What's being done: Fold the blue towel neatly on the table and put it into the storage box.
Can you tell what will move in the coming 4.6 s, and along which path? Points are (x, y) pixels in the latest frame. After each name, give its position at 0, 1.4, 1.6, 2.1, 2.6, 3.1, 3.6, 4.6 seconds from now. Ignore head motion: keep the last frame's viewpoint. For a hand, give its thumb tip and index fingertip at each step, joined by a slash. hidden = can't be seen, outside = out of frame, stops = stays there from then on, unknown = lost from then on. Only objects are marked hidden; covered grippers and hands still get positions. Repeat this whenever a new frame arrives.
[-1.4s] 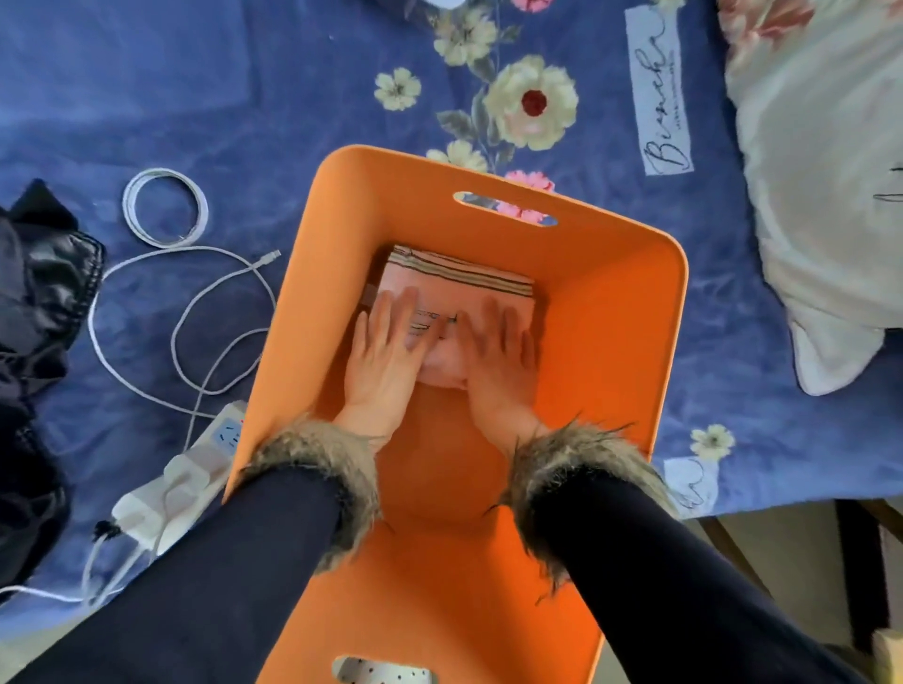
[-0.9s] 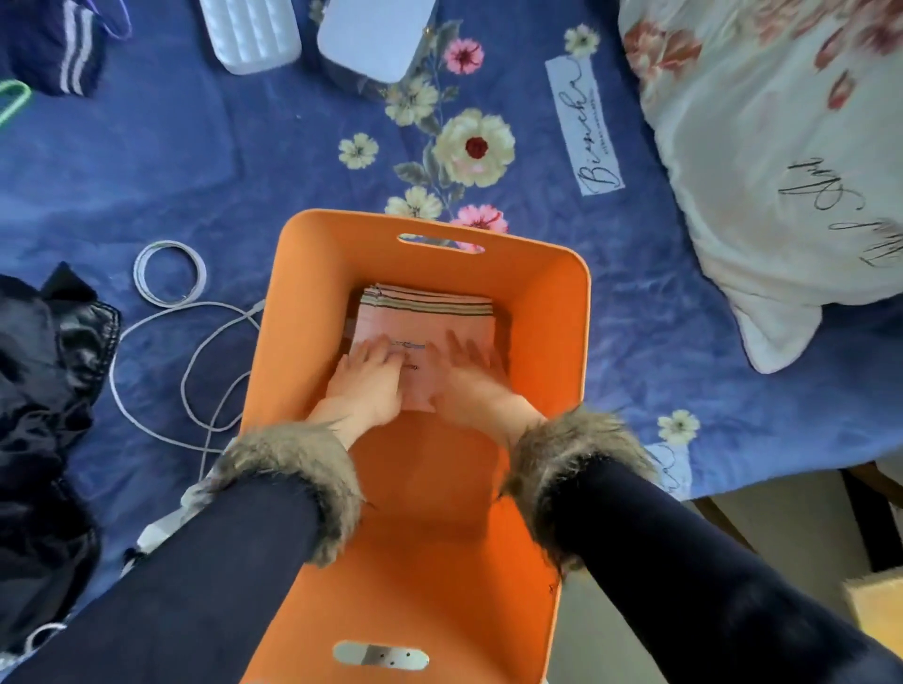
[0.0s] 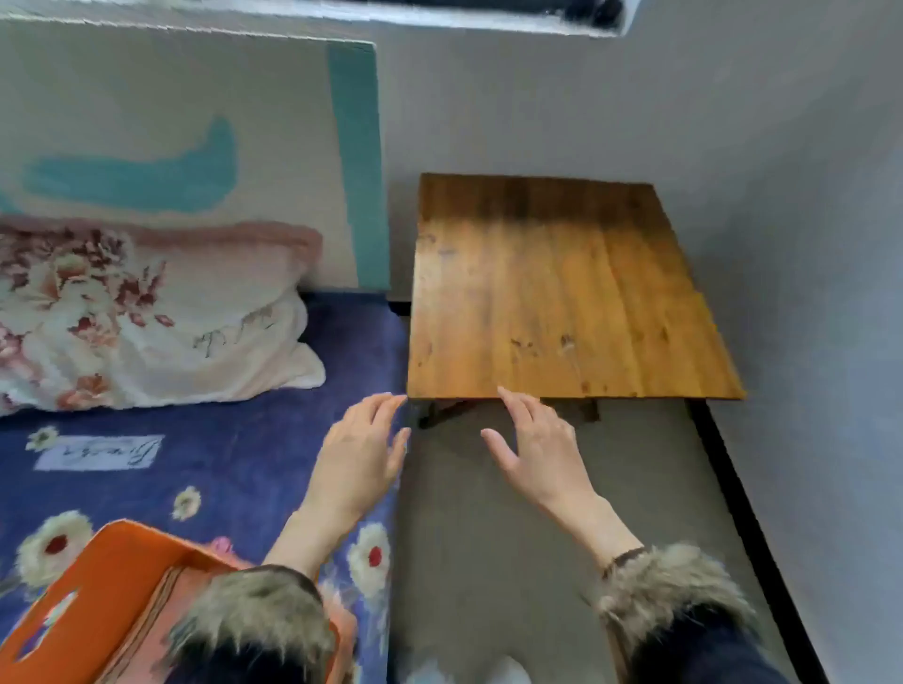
blue towel: hidden outside outside outside outside outside outside (609, 266)
left hand: (407, 434)/(400, 416) outside outside outside outside unknown
right hand: (482, 425)/(499, 388) outside outside outside outside outside outside (722, 252)/(703, 241)

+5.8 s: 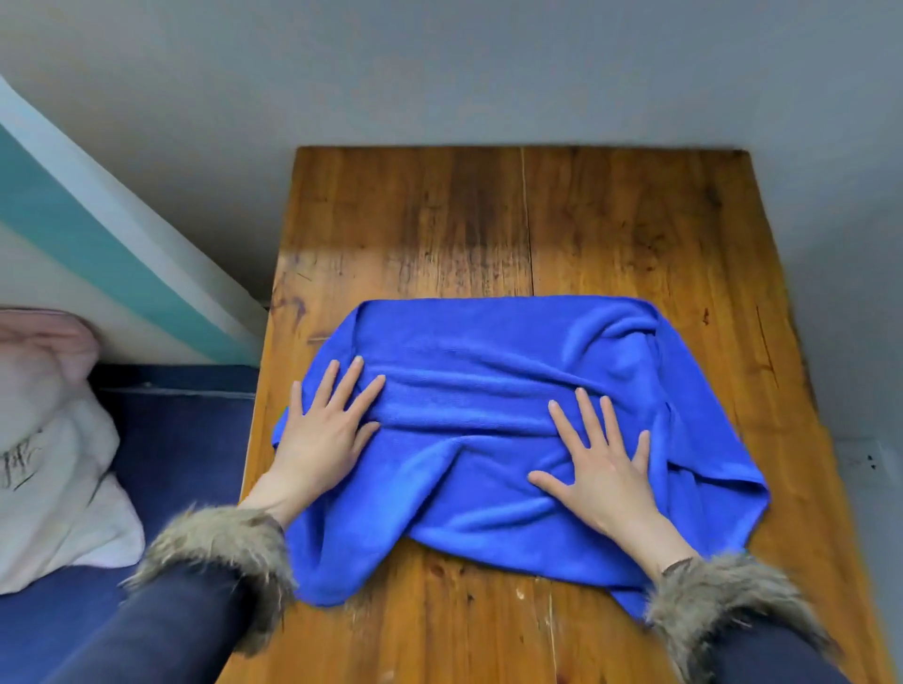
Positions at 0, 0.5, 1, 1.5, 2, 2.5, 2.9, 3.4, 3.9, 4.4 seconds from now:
blue towel: (501, 430) (470, 429) (471, 430) (474, 435) (465, 437) (510, 435) (498, 433) (521, 439) (524, 444) (540, 448)
left hand: (373, 423)/(373, 384) (254, 271)/(227, 245) (314, 472)/(301, 439) (382, 487)/(373, 434) (572, 472)/(564, 414) (553, 475)/(556, 422) (631, 521)/(616, 464) (623, 528)/(638, 465) (627, 622)/(646, 501) (636, 534)/(650, 498)
right hand: (528, 470)/(559, 396) (517, 421)/(546, 380) (414, 460)/(444, 392) (552, 453)/(563, 419) (714, 469)/(696, 440) (812, 344)/(840, 329) (729, 553)/(721, 507) (833, 537)/(825, 487) (835, 540)/(877, 517) (866, 538)/(865, 550)

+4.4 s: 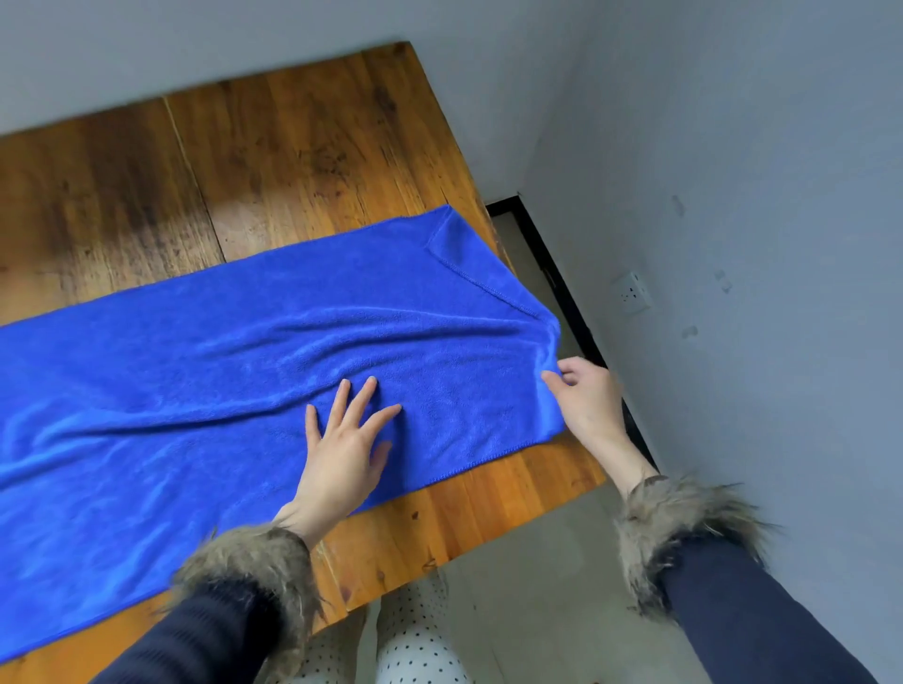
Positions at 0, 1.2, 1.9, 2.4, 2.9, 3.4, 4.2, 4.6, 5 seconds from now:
blue towel: (254, 409) (220, 406) outside outside (16, 521) (24, 513) (22, 523) (7, 523) outside
left hand: (384, 444)/(392, 408) (408, 424)/(401, 440) outside outside outside outside outside outside outside
right hand: (547, 371)/(549, 381) (447, 235)/(447, 236) outside outside outside outside outside outside outside

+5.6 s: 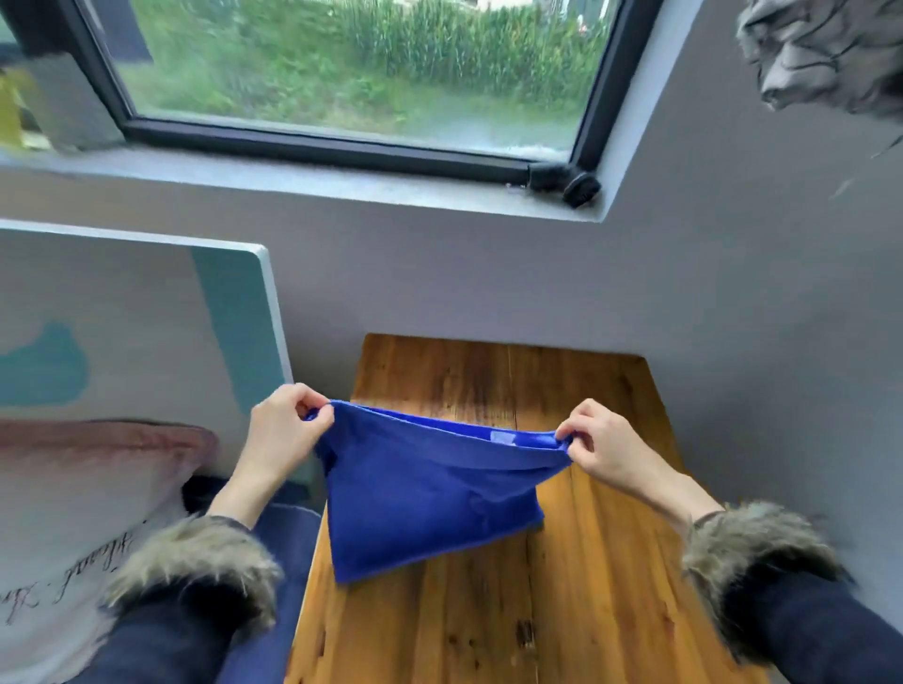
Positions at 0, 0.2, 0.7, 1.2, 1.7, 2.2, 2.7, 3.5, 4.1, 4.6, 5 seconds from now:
blue towel: (430, 487) (448, 476) (490, 427) (505, 429) (514, 402) (510, 407) (500, 342) (499, 572) (489, 542) stops
left hand: (325, 411)/(328, 414) (327, 376)/(330, 378) (330, 341)/(339, 341) (325, 319)/(336, 322) (333, 311)/(349, 312) (338, 312)/(361, 304) (354, 262)/(367, 261) (368, 578)/(378, 585) (395, 487)/(398, 489) (393, 473)/(397, 475) (393, 473)/(392, 476)
right hand: (576, 440)/(559, 445) (582, 454)/(578, 450) (640, 388)/(645, 395) (658, 338)/(669, 344) (671, 317)/(684, 318) (655, 321)/(655, 324) (635, 292)/(643, 294) (612, 584)/(617, 591) (581, 504)/(581, 509) (580, 494)/(575, 499) (577, 490)/(574, 499)

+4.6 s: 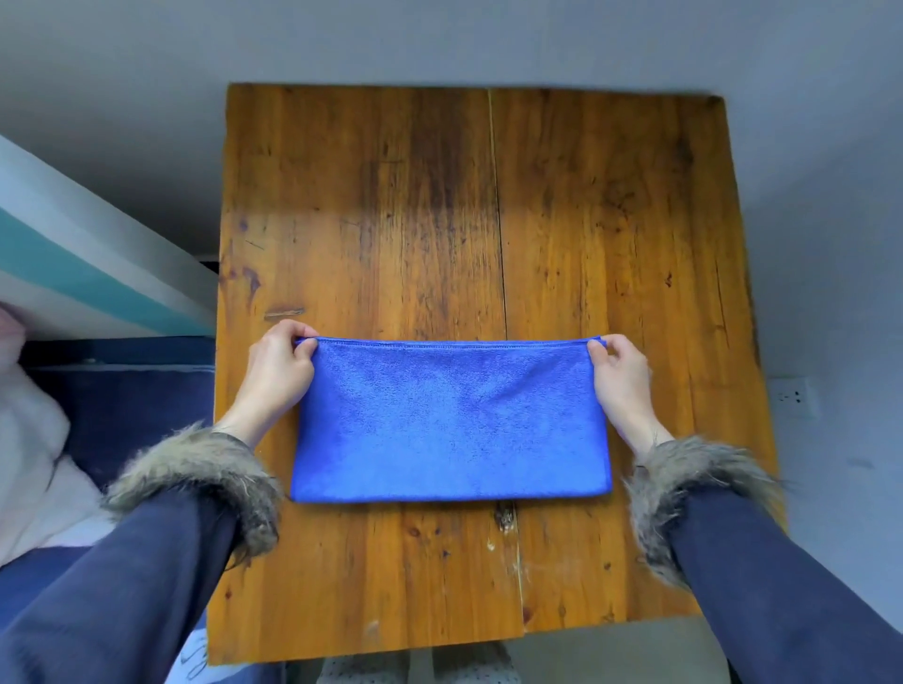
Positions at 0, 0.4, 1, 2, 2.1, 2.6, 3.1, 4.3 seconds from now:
blue towel: (453, 419) (452, 419) (454, 421) (454, 421) (454, 421) (456, 421) (454, 429) (535, 421)
left hand: (304, 337)/(315, 337) (307, 336)/(310, 337) (431, 408)/(429, 363) (314, 439)/(312, 411) (289, 434)/(282, 418) (310, 428)/(308, 429) (308, 434)/(313, 424) (574, 429)/(594, 413)
right hand: (593, 341)/(584, 348) (588, 335)/(581, 346) (491, 396)/(498, 355) (451, 453)/(456, 406) (442, 447)/(445, 402) (436, 447)/(442, 399) (434, 446)/(437, 396) (601, 439)/(592, 434)

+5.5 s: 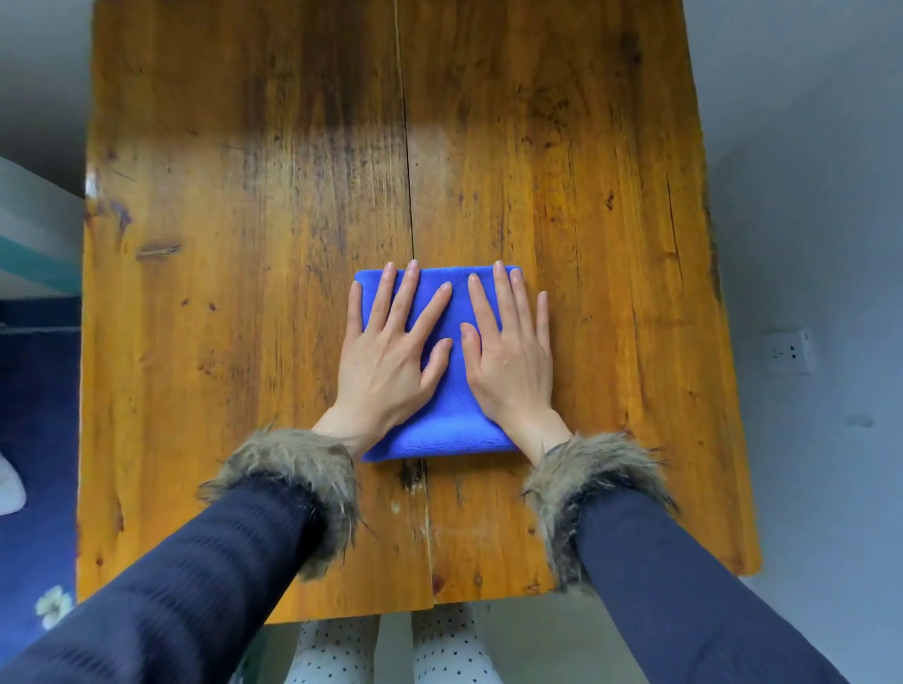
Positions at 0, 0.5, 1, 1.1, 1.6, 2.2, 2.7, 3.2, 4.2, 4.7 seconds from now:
blue towel: (444, 361) (444, 361) (444, 361) (444, 365) (442, 367) (210, 500) outside outside outside outside
left hand: (443, 335)/(440, 284) (432, 397)/(428, 339) (371, 366)/(355, 327) (368, 355)/(353, 331) (387, 360)/(364, 365) (101, 538)/(87, 527) outside outside outside outside
right hand: (469, 324)/(475, 280) (480, 372)/(488, 323) (517, 362)/(532, 333) (528, 347)/(543, 341) (501, 355)/(503, 363) (295, 441)/(277, 434) outside outside outside outside

